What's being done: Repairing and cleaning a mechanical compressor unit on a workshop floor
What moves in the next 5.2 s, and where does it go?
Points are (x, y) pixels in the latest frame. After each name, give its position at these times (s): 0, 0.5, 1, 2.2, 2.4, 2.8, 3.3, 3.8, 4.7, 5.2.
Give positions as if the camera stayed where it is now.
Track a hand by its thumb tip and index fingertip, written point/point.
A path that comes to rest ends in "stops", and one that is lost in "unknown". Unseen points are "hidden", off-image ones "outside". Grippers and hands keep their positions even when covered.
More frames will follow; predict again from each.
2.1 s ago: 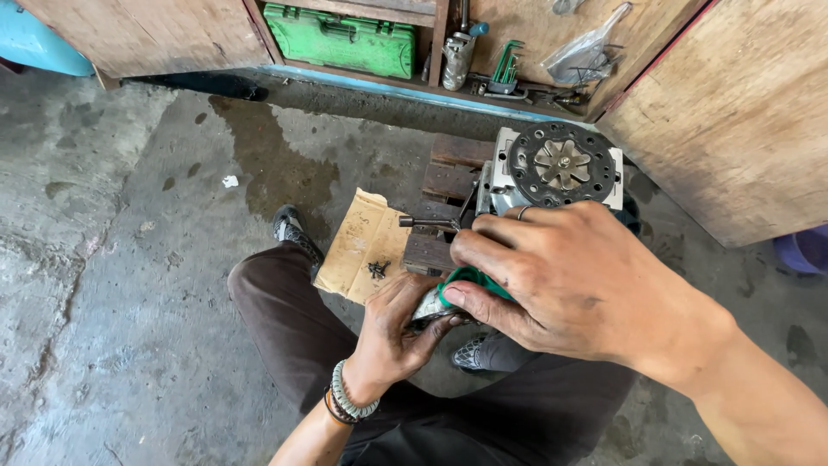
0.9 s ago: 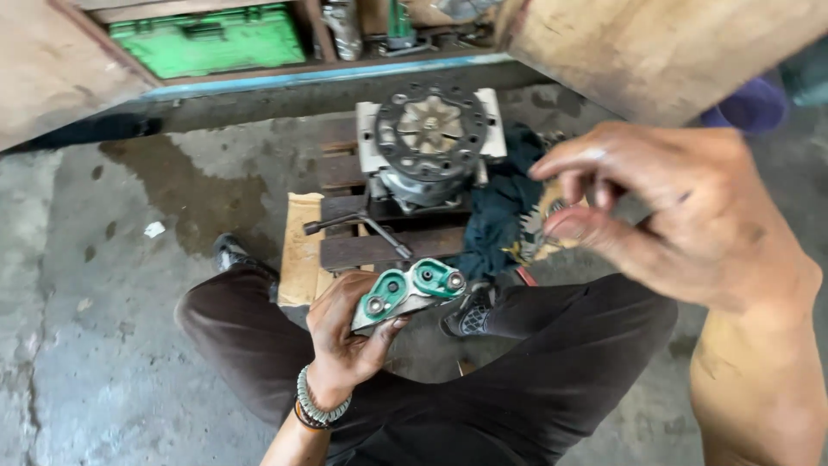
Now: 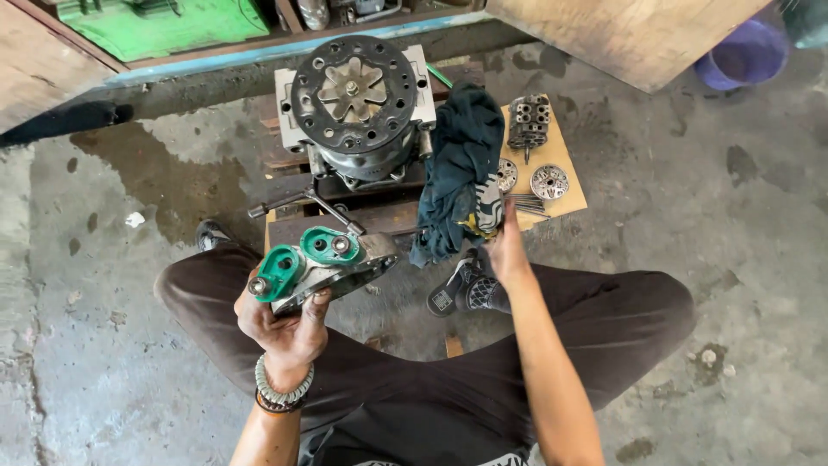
round silver compressor head cover with green port caps: (323, 272) (319, 280) (307, 281) (297, 292) (292, 292) (291, 288) (282, 288) (276, 291) (306, 315) (312, 324)
long green hex key: (440, 76) (440, 76) hidden (289, 247) (284, 255) (283, 254) (328, 337) (292, 244) (273, 244) (275, 261)
left hand: (327, 291)/(301, 275) (314, 297)/(285, 268) (312, 298)/(286, 273) (295, 312)/(277, 285) (292, 312)/(272, 285) (291, 311)/(269, 284) (288, 305)/(260, 272) (284, 307)/(256, 276) (289, 328)/(273, 288) (299, 335)/(295, 294)
right hand: (513, 194)/(498, 189) (478, 120)/(493, 92) (438, 75)/(442, 72) (326, 249)/(303, 235) (323, 253)/(298, 243) (334, 261)/(299, 239) (323, 304)/(296, 268) (329, 261)/(291, 230) (309, 302)/(274, 302) (312, 320)/(278, 329)

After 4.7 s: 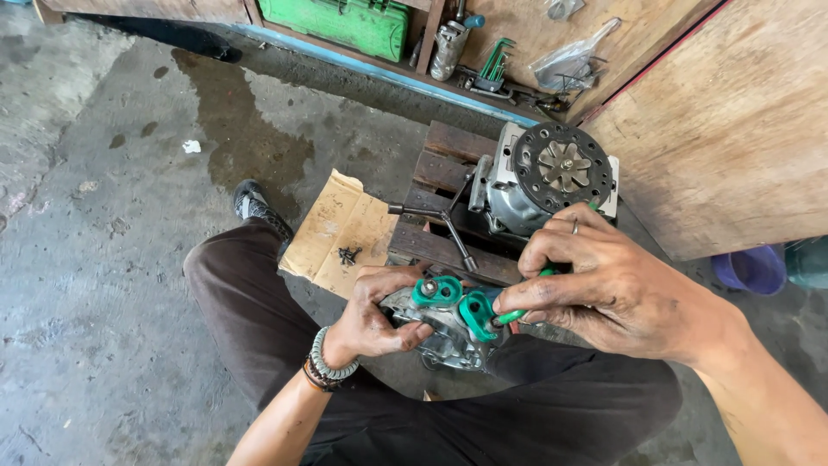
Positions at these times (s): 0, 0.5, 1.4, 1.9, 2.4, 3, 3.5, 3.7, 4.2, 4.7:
round silver compressor head cover with green port caps: (446, 326) (439, 335) (441, 306) (437, 288) (405, 271) (407, 253) (411, 228) (412, 235) (417, 235) (470, 262)
long green hex key: (546, 272) (539, 285) (525, 289) (561, 338) (678, 246) hidden hidden hidden (643, 201) (643, 201)
left hand: (426, 330)/(426, 289) (423, 339)/(433, 301) (425, 318)/(424, 274) (437, 301)/(424, 270) (404, 281)/(382, 259) (398, 263)/(385, 237) (410, 237)/(395, 220) (417, 251)/(398, 226) (420, 256)/(404, 227) (437, 259)/(438, 218)
right hand: (526, 326)/(501, 314) (526, 343)/(500, 338) (532, 312)/(517, 298) (529, 294)/(520, 276) (675, 201)/(658, 203) (584, 153)/(576, 147) (582, 164)/(570, 172) (580, 167)/(570, 174) (658, 152)/(669, 138) (547, 320)/(481, 221)

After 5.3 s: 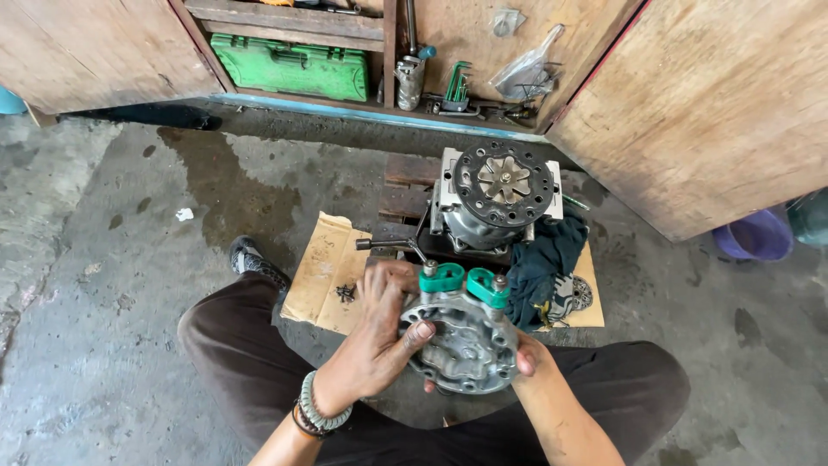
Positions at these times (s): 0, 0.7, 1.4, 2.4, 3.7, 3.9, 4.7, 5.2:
round silver compressor head cover with green port caps: (459, 339) (496, 306) (396, 322) (420, 309) (420, 303) (413, 296) (401, 287) (398, 302)
dark teal rag with yellow print: (543, 265) (543, 265) (543, 265) (456, 312) (464, 315) (445, 346) (423, 317) (425, 334)
left hand: (432, 322)/(426, 292) (390, 308)/(390, 290) (384, 363)/(384, 302) (376, 305)/(419, 280) (374, 309)/(408, 280) (370, 312)/(397, 282) (419, 350)/(396, 324) (346, 314)/(384, 283)
right hand: (454, 362)/(420, 308) (482, 358)/(447, 292) (478, 344)/(463, 322) (462, 370)/(464, 342) (445, 367)/(444, 336) (426, 408)/(419, 378) (358, 381)/(350, 345) (416, 375)/(409, 380)

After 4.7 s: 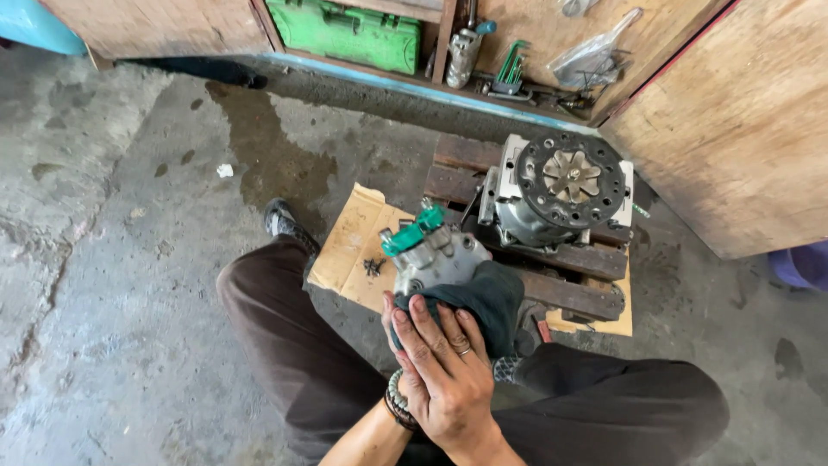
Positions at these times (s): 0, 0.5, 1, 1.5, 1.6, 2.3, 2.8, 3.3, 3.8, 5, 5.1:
round silver compressor head cover with green port caps: (440, 272) (439, 287) (447, 291) (465, 299) (467, 295) (492, 286) (508, 286) (511, 282) (491, 287) (482, 279) (485, 276)
dark teal rag with yellow print: (476, 306) (467, 324) (498, 322) (513, 278) (509, 289) (507, 317) (476, 318) (428, 326) (405, 311) (463, 300) (467, 299)
left hand: (451, 337)/(432, 308) (386, 293)/(425, 266) (397, 288)/(439, 263) (432, 289)/(471, 268) (431, 288)/(470, 268) (469, 363)/(471, 325) (454, 352)/(453, 320) (412, 357)/(421, 298) (391, 315)/(410, 269) (443, 310)/(422, 242) (438, 301)/(410, 246)
right hand: (397, 361)/(394, 325) (451, 362)/(444, 366) (479, 352)/(478, 339) (509, 266)/(513, 225) (516, 263)/(501, 238) (556, 276)/(527, 255) (570, 274)/(532, 250) (566, 295)/(552, 257) (538, 306)/(561, 276) (508, 287)/(532, 273) (513, 287)/(538, 275)

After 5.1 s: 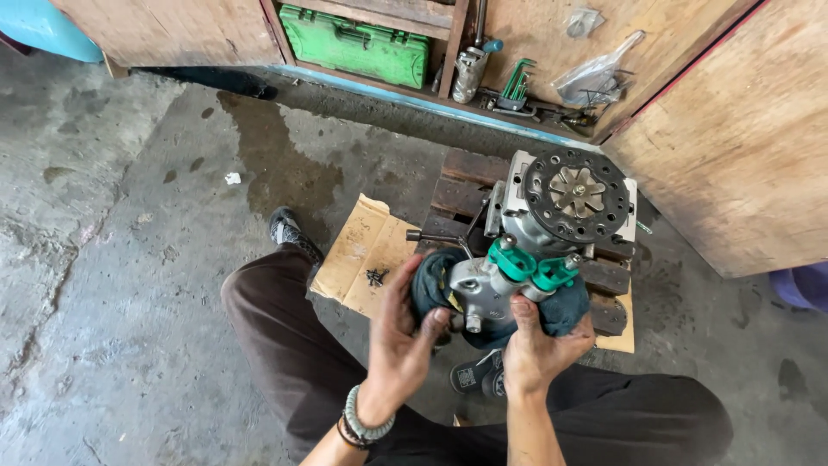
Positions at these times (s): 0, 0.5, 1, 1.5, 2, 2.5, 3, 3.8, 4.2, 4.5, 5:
round silver compressor head cover with green port caps: (492, 287) (486, 274) (508, 273) (502, 296) (514, 299) (503, 304) (509, 305) (485, 297) (482, 313) (485, 312) (483, 295)
dark teal rag with yellow print: (479, 311) (499, 293) (521, 294) (522, 307) (524, 321) (525, 351) (581, 335) (517, 340) (518, 333) (521, 332) (521, 311)
left hand: (445, 312)/(419, 256) (449, 264)/(447, 243) (489, 240)/(494, 227) (473, 244)/(482, 244) (494, 288)/(492, 269) (465, 343)/(483, 261) (504, 338)/(491, 331) (490, 331)/(482, 322) (494, 349)/(478, 347) (494, 349)/(481, 348) (486, 347)/(480, 336)
right hand: (519, 300)/(544, 289) (500, 257)/(526, 260) (519, 251)/(540, 253) (514, 276)/(538, 274) (544, 278)/(554, 288) (546, 307)/(551, 298) (670, 345)/(645, 300) (511, 342)/(510, 331) (507, 314)/(530, 274) (503, 329)/(526, 299) (467, 353)/(471, 320)

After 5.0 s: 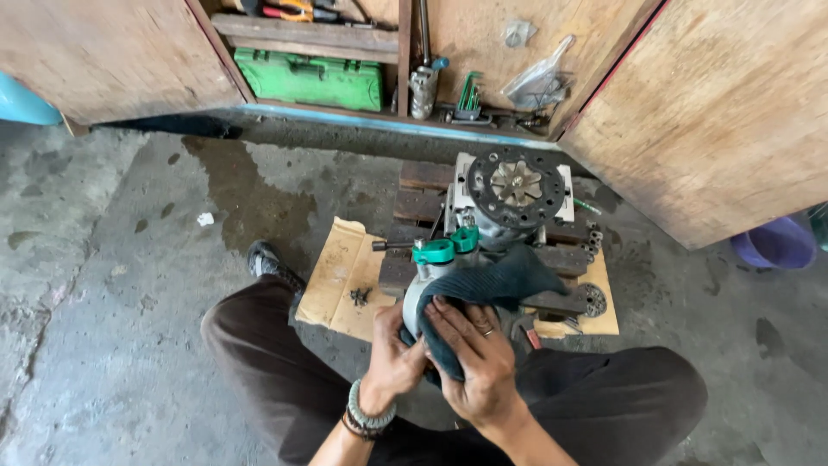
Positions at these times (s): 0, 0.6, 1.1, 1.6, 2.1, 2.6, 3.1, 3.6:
round silver compressor head cover with green port caps: (440, 287) (439, 288) (443, 282) (424, 268) (427, 269) (428, 277) (445, 303) (423, 296)
dark teal rag with yellow print: (476, 298) (475, 327) (457, 349) (459, 344) (450, 329) (478, 344) (477, 360) (465, 368)
left hand: (447, 335)/(443, 328) (433, 318)/(430, 323) (416, 300)/(420, 289) (401, 295)/(410, 283) (412, 297)/(421, 301) (399, 300)/(413, 285) (409, 312)/(423, 299) (385, 310)/(401, 293)
right hand: (430, 344)/(430, 313) (459, 354)/(461, 321) (475, 325)/(468, 297) (452, 366)/(451, 351) (420, 364)/(433, 320) (504, 344)/(505, 321) (492, 320)/(504, 269) (496, 372)/(494, 337)

